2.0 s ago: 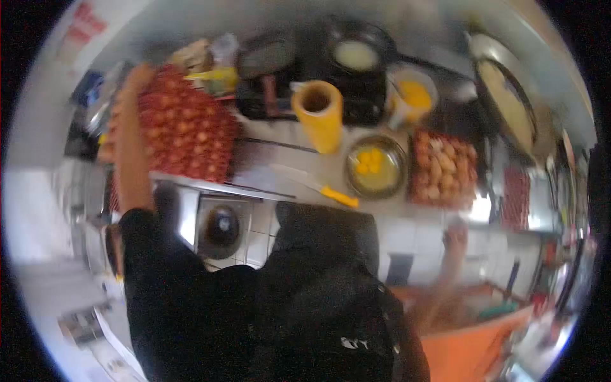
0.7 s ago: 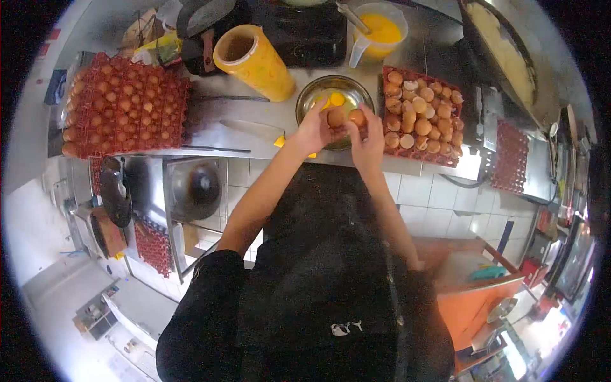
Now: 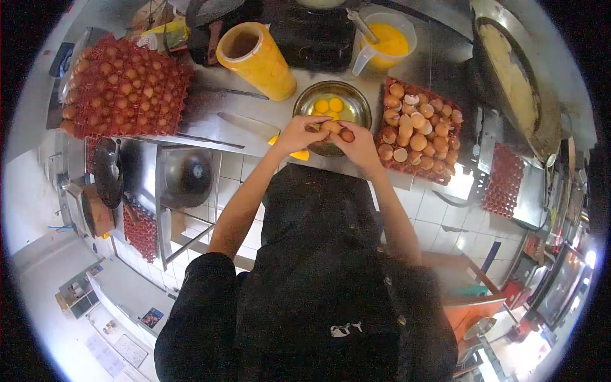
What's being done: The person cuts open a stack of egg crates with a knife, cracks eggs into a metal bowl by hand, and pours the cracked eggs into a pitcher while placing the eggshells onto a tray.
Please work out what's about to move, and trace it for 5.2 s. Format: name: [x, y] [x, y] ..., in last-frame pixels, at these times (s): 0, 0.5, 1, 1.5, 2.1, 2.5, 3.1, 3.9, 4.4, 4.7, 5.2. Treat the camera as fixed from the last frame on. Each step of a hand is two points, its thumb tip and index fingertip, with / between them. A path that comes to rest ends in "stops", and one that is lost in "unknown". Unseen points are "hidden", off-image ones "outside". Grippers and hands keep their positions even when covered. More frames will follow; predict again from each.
darker brown egg: [347, 135] [354, 136] [380, 141] [415, 252] hidden hidden [356, 220] [346, 117] [343, 127] [346, 129] [350, 128]
brown egg: [330, 127] [327, 124] [364, 127] [462, 127] hidden hidden hidden hidden hidden hidden hidden
brown egg: hidden hidden hidden hidden hidden hidden hidden [320, 114] [323, 116] [334, 121] [336, 121]
left hand: [327, 133]/[332, 119] [319, 123]/[328, 109] [369, 132]/[370, 124] [464, 131]/[463, 119] [249, 85]/[284, 40] [54, 127]/[51, 125] [79, 139]/[67, 122] [315, 84]/[334, 108] [324, 121]/[330, 117] [326, 128]/[335, 114] [327, 127]/[337, 113]
right hand: [332, 136]/[338, 123] [347, 140]/[347, 123] [368, 140]/[380, 121] [417, 243]/[426, 242] [408, 228]/[416, 227] [421, 183]/[443, 178] [353, 214]/[369, 218] [337, 121]/[361, 107] [331, 125]/[343, 110] [336, 127]/[343, 119] [337, 128]/[344, 118]

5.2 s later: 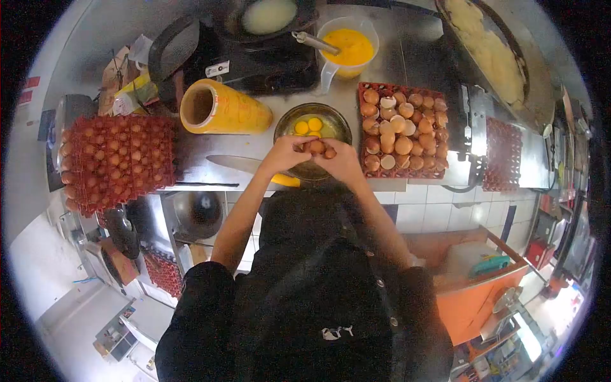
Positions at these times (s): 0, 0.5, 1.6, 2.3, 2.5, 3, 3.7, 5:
darker brown egg: [329, 152] [356, 155] hidden [246, 199] [273, 175] [301, 155] [313, 168] [331, 153]
brown egg: [315, 147] [324, 138] hidden hidden hidden hidden hidden hidden
brown egg: hidden hidden hidden hidden [187, 179] [293, 154] [301, 156] [319, 146]
left hand: [308, 156]/[315, 138] [310, 145]/[318, 128] [86, 177]/[85, 167] [66, 192]/[64, 182] [177, 181]/[196, 162] [292, 129]/[309, 141] [296, 163]/[304, 150] [312, 151]/[319, 139]
right hand: [316, 156]/[322, 142] [341, 154]/[351, 139] [305, 197]/[303, 179] [239, 206]/[245, 189] [266, 179]/[275, 164] [298, 159]/[313, 144] [300, 164]/[311, 154] [318, 153]/[327, 142]

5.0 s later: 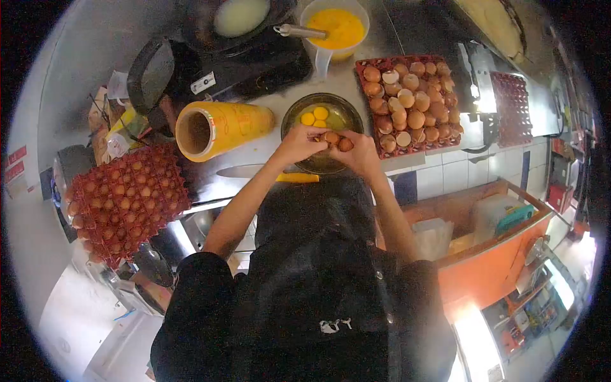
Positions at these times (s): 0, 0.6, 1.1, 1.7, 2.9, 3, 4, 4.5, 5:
metal bowl: [322, 131] [322, 131] [322, 131] [322, 131] [322, 131] [322, 131] [322, 131] [323, 130] [358, 106]
darker brown egg: [345, 144] [352, 153] [370, 158] [403, 157] [106, 276] [94, 283] hidden hidden hidden
brown egg: [330, 138] [328, 147] [313, 123] [400, 108] hidden hidden hidden hidden hidden
left hand: [324, 145]/[329, 131] [313, 154]/[326, 139] [308, 136]/[318, 106] [397, 113]/[389, 96] [188, 250]/[181, 234] [177, 264]/[171, 250] [186, 241]/[186, 227] [242, 209]/[244, 193] [245, 198]/[247, 183]
right hand: [332, 148]/[338, 133] [342, 160]/[342, 144] [355, 156]/[363, 138] [386, 150]/[409, 131] [114, 281]/[98, 271] [100, 288]/[88, 279] [351, 63]/[361, 64] [347, 152]/[352, 138] [405, 130]/[406, 101]

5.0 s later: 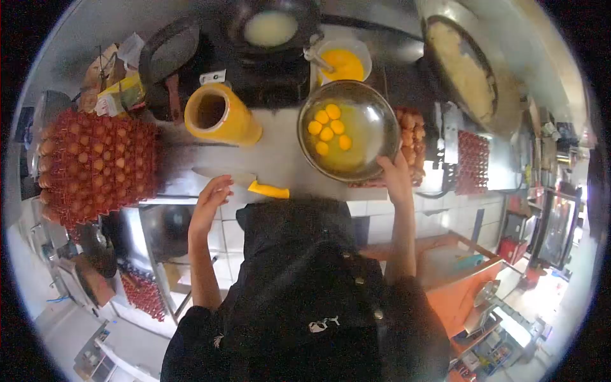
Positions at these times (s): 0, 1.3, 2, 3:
metal bowl: [348, 131] [395, 54] outside [388, 69]
left hand: [226, 190]/[229, 178] [221, 200]/[222, 191] [221, 199]/[221, 191] [220, 226]/[217, 216]
right hand: [382, 157]/[386, 135] [428, 62]/[434, 55] [451, 20]/outside [409, 106]/[420, 91]

